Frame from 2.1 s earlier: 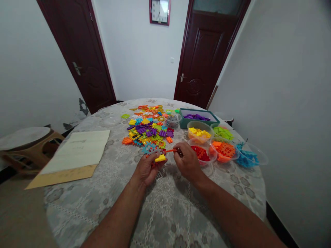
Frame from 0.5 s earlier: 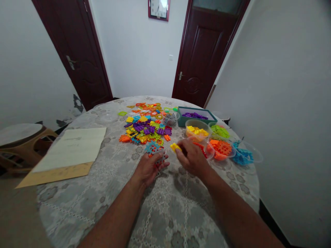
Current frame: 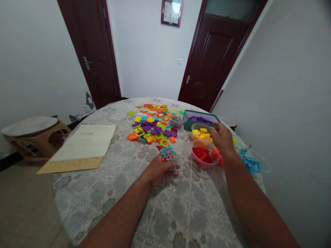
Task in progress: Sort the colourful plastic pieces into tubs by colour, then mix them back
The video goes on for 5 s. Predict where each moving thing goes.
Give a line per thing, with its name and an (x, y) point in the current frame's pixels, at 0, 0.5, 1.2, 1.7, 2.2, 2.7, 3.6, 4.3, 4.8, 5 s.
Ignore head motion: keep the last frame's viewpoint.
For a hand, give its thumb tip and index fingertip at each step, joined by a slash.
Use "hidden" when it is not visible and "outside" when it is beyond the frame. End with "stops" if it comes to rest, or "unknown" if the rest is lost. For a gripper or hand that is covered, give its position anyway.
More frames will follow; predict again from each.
grey plastic piece: (169, 160) (173, 159) (184, 145) (180, 117) hidden hidden hidden hidden hidden hidden
blue square frame piece: (167, 153) (168, 153) (167, 152) (168, 154) (166, 154) (190, 149) hidden hidden hidden hidden
orange ridged piece: hidden hidden hidden hidden hidden (167, 157) (173, 160) (197, 148) (227, 152) hidden
orange open frame piece: hidden hidden (168, 168) (168, 168) (169, 170) (169, 168) (169, 168) (171, 166) (172, 158) (175, 159)
red toothed piece: hidden hidden hidden hidden hidden hidden hidden (166, 167) (166, 157) (167, 157)
left hand: (179, 163)/(175, 157) (180, 164)/(179, 158) (173, 153)/(172, 155) (172, 153)/(172, 156) (175, 156)/(175, 158) (174, 154)/(175, 155) (172, 151)/(177, 159) (174, 156)/(176, 156) (173, 165)/(175, 154) (175, 164)/(176, 155)
right hand: (209, 128)/(210, 124) (178, 160)/(175, 156) (188, 145)/(188, 145) (186, 117)/(185, 114) (172, 151)/(170, 150) (196, 147)/(192, 144) (206, 153)/(202, 149) (202, 148)/(198, 142) (236, 152)/(234, 146) (215, 151)/(211, 146)

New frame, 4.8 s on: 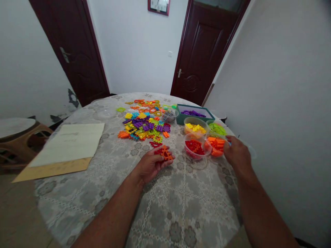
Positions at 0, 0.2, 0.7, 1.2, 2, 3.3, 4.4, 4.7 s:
orange open frame piece: (165, 154) (168, 154) (174, 164) (217, 140) hidden hidden hidden hidden
red toothed piece: (159, 153) (160, 153) (163, 156) (162, 158) (168, 162) hidden hidden hidden
heap of mixed colourful pieces: (144, 127) (144, 127) (144, 127) (144, 127) (144, 127) (144, 127) (149, 132) (150, 136)
left hand: (166, 160)/(168, 149) (168, 159)/(169, 150) (173, 161)/(172, 155) (165, 155)/(166, 151) (170, 168)/(173, 149) (127, 125)/(129, 121) (148, 120)/(142, 117) (147, 124)/(141, 123)
right hand: (226, 142)/(224, 137) (207, 144)/(203, 139) (177, 156)/(176, 157) (221, 137)/(219, 136) (175, 161)/(171, 156) (162, 187)/(153, 181) unknown

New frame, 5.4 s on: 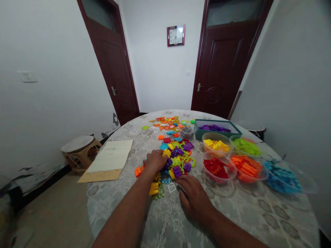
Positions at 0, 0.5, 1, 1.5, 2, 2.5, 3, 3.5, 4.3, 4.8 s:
heap of mixed colourful pieces: (171, 162) (172, 166) (177, 168) (175, 169) (179, 165) (179, 160) (177, 160) (178, 161) (180, 157) (178, 158)
dark purple square frame piece: hidden hidden hidden hidden hidden hidden hidden hidden (183, 171) (187, 195)
yellow ridged block: (154, 188) (154, 188) (154, 188) (154, 188) (170, 194) (175, 192) (179, 190) (179, 189) (176, 181) (172, 176)
left hand: (166, 155)/(163, 152) (165, 158)/(166, 154) (173, 165)/(175, 157) (154, 196)/(151, 170) (175, 198)/(166, 173) (185, 180)/(178, 166) (174, 170)/(173, 162) (182, 200)/(172, 168) (180, 184)/(175, 170) (170, 180)/(173, 169)
right hand: (183, 191)/(176, 183) (187, 186)/(182, 180) (190, 184)/(186, 179) (185, 200)/(186, 186) (188, 187)/(187, 178) (192, 181)/(189, 175) (188, 182)/(187, 177) (186, 186)/(185, 175) (187, 184)/(185, 176) (188, 185)/(184, 177)

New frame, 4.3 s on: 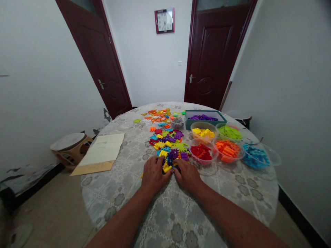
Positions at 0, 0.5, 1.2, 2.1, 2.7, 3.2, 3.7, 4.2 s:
dark purple square frame piece: (172, 158) (175, 177) (175, 178) (178, 179) stops
flat yellow toothed piece: hidden hidden hidden (146, 168) (156, 164) (165, 167) (178, 155) (199, 133)
blue toothed piece: hidden hidden hidden hidden (146, 139) (152, 140) (153, 139) (163, 144)
yellow open frame piece: hidden hidden hidden hidden (142, 145) (148, 147) (147, 146) (154, 147)
yellow ridged block: (166, 167) (162, 163) hidden (141, 149) hidden hidden hidden (159, 150)
orange square toothed plate: hidden hidden hidden (147, 159) (149, 155) (156, 160) (153, 160) (159, 165)
left hand: (169, 170)/(165, 157) (161, 167)/(163, 157) (156, 163)/(158, 152) (147, 149)/(143, 143) (149, 144)/(148, 145) (156, 148)/(155, 149) (156, 147)/(154, 148) (162, 152)/(162, 150)
right hand: (176, 169)/(174, 162) (176, 169)/(173, 164) (178, 168)/(173, 164) (181, 163)/(176, 161) (174, 174)/(172, 168) (170, 172)/(166, 168) (184, 157)/(182, 155) (202, 124)/(202, 122)

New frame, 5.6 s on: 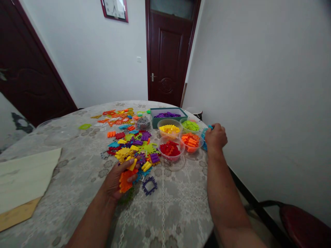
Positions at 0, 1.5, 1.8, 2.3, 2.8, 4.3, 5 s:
yellow open frame piece: hidden (141, 158) (155, 143) (177, 124) hidden hidden hidden
orange square toothed plate: hidden (130, 186) (130, 185) (130, 183) (131, 183) (127, 177) (140, 162)
yellow square frame piece: hidden hidden hidden hidden hidden (127, 179) (138, 162)
right hand: (211, 129)/(212, 127) (145, 157)/(141, 154) (159, 142)/(158, 137) (180, 125)/(180, 122) (150, 153)/(145, 150) (127, 188)/(125, 174) (144, 161)/(144, 161)

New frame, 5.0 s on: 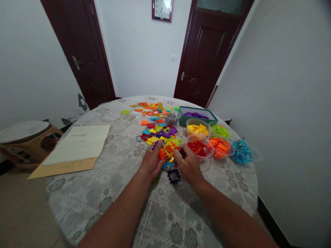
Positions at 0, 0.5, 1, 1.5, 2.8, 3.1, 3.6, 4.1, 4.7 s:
orange square toothed plate: (170, 151) (191, 137) (214, 141) (213, 144) hidden hidden hidden hidden hidden
yellow square frame piece: (169, 150) (169, 147) (169, 146) (169, 146) (201, 125) hidden hidden hidden hidden
purple square toothed plate: (157, 143) (158, 145) (158, 145) (158, 145) (163, 148) (163, 150) (179, 149) (200, 110) (195, 115)
small orange ridged block: (162, 156) (162, 157) (162, 156) (162, 157) (163, 159) (164, 161) (165, 161) (167, 151) (174, 151)
left hand: (163, 141)/(164, 141) (167, 148)/(162, 142) (165, 148)/(162, 142) (167, 148)/(163, 142) (160, 142)/(168, 144) (162, 141)/(170, 145) (169, 148)/(173, 148) (170, 158)/(170, 142) (174, 152)/(173, 143)
right hand: (174, 151)/(174, 150) (196, 138)/(195, 134) (218, 138)/(217, 136) (220, 138)/(216, 134) (207, 126)/(206, 123) (192, 132)/(188, 129) (183, 147)/(179, 145) (204, 115)/(203, 112) (176, 152)/(172, 148)

